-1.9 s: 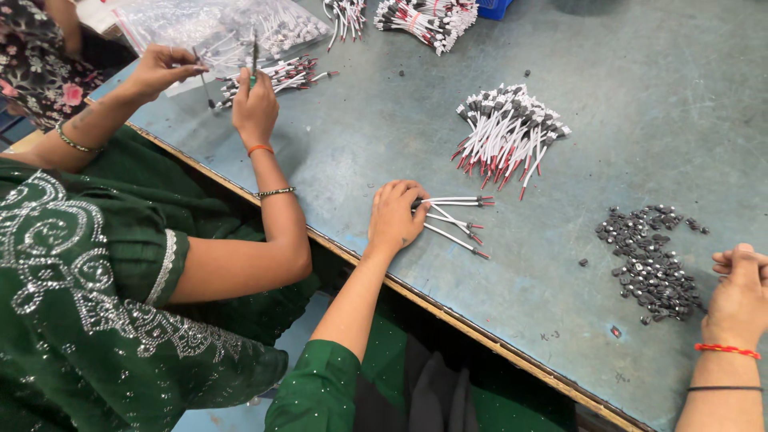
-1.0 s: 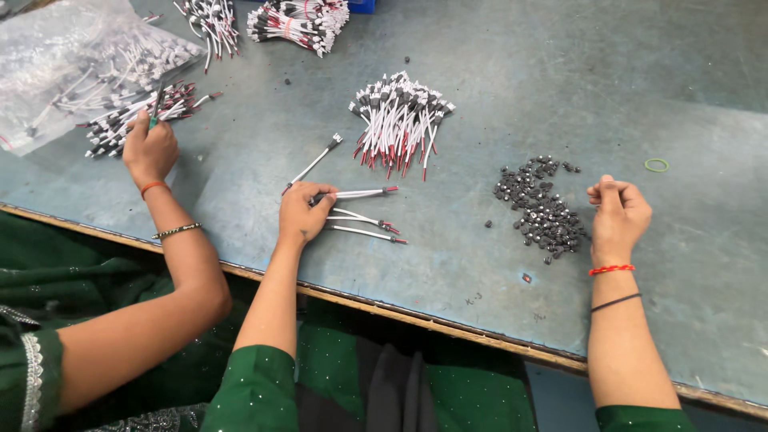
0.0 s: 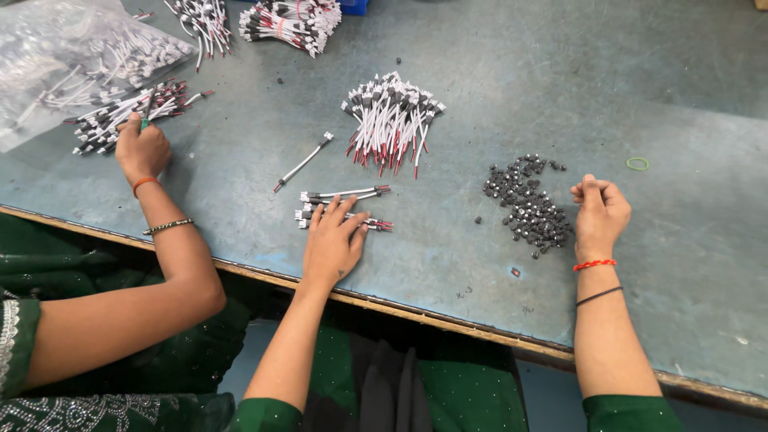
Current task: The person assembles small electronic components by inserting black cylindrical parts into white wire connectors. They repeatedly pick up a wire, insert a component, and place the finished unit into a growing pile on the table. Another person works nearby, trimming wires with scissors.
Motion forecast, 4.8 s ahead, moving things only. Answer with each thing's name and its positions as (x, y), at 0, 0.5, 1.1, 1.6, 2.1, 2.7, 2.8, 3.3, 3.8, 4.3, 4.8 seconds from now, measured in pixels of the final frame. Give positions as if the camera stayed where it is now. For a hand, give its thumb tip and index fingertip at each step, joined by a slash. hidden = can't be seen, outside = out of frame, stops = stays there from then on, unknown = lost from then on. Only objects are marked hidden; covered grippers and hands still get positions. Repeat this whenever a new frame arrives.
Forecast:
white connector wire with red tip: (342, 216) (341, 218) (330, 201) stops
white connector wire with red tip: (342, 220) (339, 222) (378, 229) (398, 222) (397, 182) (430, 193) (464, 161) (426, 171) (413, 173) (423, 183) (423, 180)
white connector wire with red tip: (346, 226) (345, 227) (380, 238) (404, 230) (401, 186) (376, 214) (377, 229) (398, 208) (380, 203) stops
left hand: (367, 228)/(368, 212) (362, 226)/(361, 216) (406, 225)/(408, 216) (438, 227)/(430, 228) (443, 174)/(434, 181) (420, 202)/(410, 203) (426, 214)/(417, 213) (438, 171)/(435, 161) (427, 156)/(424, 172) (440, 160)/(436, 177) (440, 158)/(436, 174)
right hand: (589, 168)/(581, 179) (589, 167)/(581, 176) (490, 205)/(495, 205) (442, 237)/(445, 220) (439, 204)/(447, 202) (483, 189)/(479, 204) (513, 172)/(501, 194) (452, 208)/(454, 215) (446, 207)/(447, 216) stops

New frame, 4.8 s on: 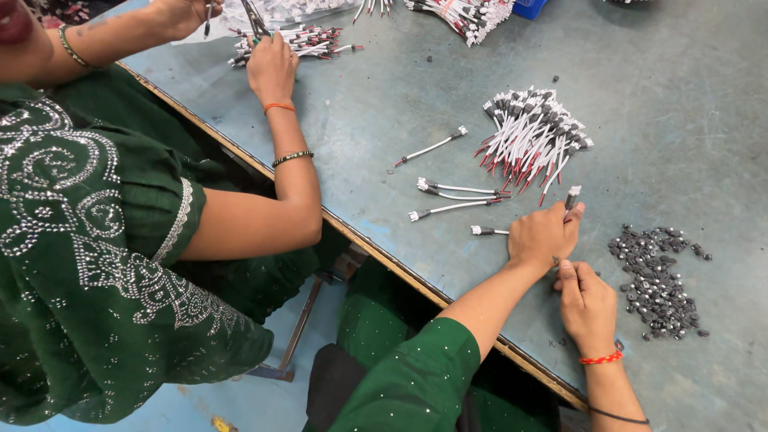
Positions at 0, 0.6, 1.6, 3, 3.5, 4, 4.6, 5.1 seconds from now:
white connector wire with red tip: (564, 228) (565, 228) (561, 226) (552, 240) (546, 249) (544, 263) (544, 285) (491, 213)
left hand: (579, 208)/(562, 221) (580, 208)/(563, 219) (577, 207)/(557, 219) (568, 199)/(549, 222) (558, 201)/(549, 226) (559, 218)/(547, 241) (563, 240)/(549, 264) (527, 188)/(517, 201)
right hand: (565, 264)/(562, 272) (565, 264)/(562, 272) (563, 265)/(559, 272) (556, 273)/(555, 287) (555, 289)/(549, 300) (548, 304)/(543, 318) (543, 328)/(537, 342) outside

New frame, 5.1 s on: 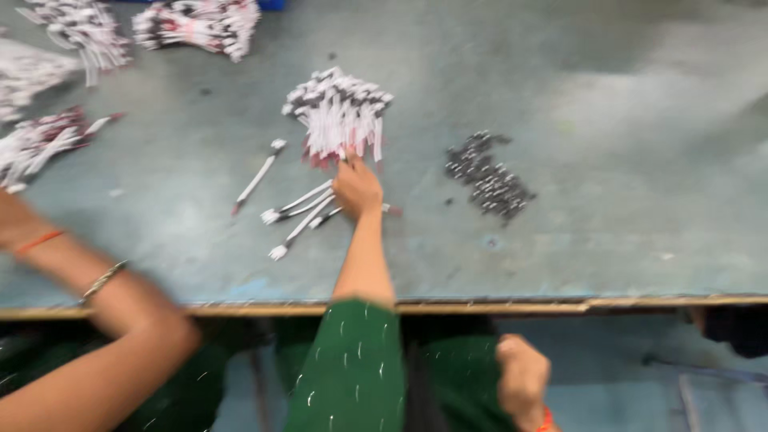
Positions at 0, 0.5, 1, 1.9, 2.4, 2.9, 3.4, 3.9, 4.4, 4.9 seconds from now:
white connector wire with red tip: (364, 187) (394, 200) (400, 231) hidden hidden hidden hidden hidden hidden hidden
white connector wire with red tip: (398, 195) (398, 195) (398, 195) (314, 225) (383, 242) (422, 234) (448, 210) (417, 196) (410, 189) (408, 187)
left hand: (377, 152)/(377, 166) (390, 151)/(389, 168) (377, 189)/(391, 212) (364, 201)/(352, 199) (448, 245)/(406, 188) (445, 243)/(411, 205) (403, 207)/(401, 220) (414, 184)/(414, 186) (413, 171)/(412, 178) (411, 169)/(413, 178)
right hand: (514, 331)/(506, 338) (519, 180)/(528, 175) (428, 240)/(427, 225) (358, 152)/(365, 141) (422, 241)/(428, 223) (434, 232)/(438, 229) (460, 224)/(464, 217) (431, 226)/(429, 219) (435, 216)/(434, 210) (436, 213)/(435, 209)

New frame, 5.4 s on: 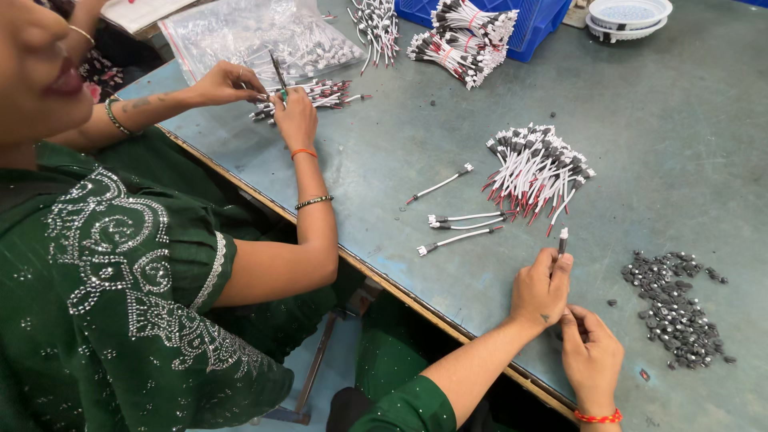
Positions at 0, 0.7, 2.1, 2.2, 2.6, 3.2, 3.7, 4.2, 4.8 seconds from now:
right hand: (567, 314)/(570, 309) (567, 313)/(568, 308) (575, 312)/(578, 304) (594, 311)/(601, 299) (575, 309)/(571, 306) (689, 317)/(675, 304) (678, 268)/(650, 288) (585, 303)/(576, 305) (689, 302)/(680, 298)

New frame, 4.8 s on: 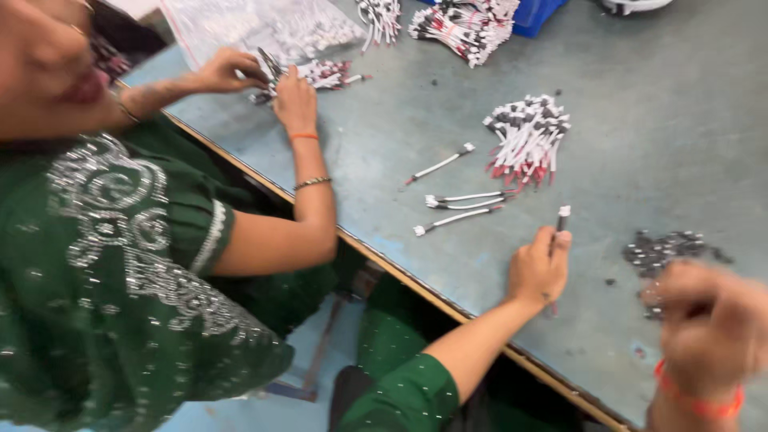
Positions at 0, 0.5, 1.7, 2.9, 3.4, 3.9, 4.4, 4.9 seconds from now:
white connector wire with red tip: (556, 257) (557, 255) (556, 253) (561, 252) (563, 254) (563, 253) (556, 227) (561, 232)
left hand: (564, 234)/(556, 239) (567, 230)/(559, 240) (563, 230)/(558, 235) (569, 233)/(566, 236) (572, 233)/(566, 247) (569, 230)/(564, 244) (565, 202)/(561, 219) (573, 207)/(564, 223)
right hand: (680, 260)/(673, 261) (596, 290)/(589, 306) (566, 299)/(568, 304) (565, 298)/(567, 293) (571, 298)/(570, 293) (575, 293)/(574, 288) (565, 269)/(568, 274) (567, 270)/(566, 271)

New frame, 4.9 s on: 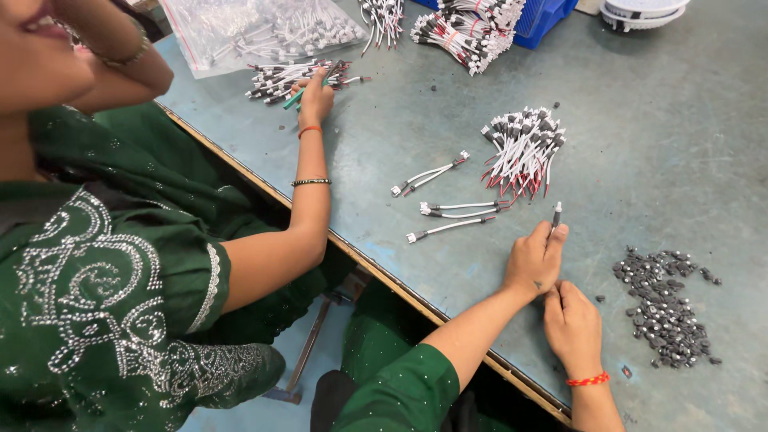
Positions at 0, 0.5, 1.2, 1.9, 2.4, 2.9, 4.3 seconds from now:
white connector wire with red tip: (548, 251) (551, 249) (551, 249) (549, 251) (550, 253) (545, 261) (525, 249)
left hand: (562, 228)/(552, 242) (564, 227)/(552, 244) (564, 227)/(554, 243) (562, 229)/(550, 244) (560, 232)/(550, 248) (558, 234)/(548, 242) (548, 211)/(533, 214)
right hand: (552, 289)/(552, 289) (554, 288)/(555, 289) (555, 289)/(554, 289) (553, 290)/(552, 290) (552, 294)/(550, 292) (549, 299)/(550, 300) (621, 398)/(601, 408)

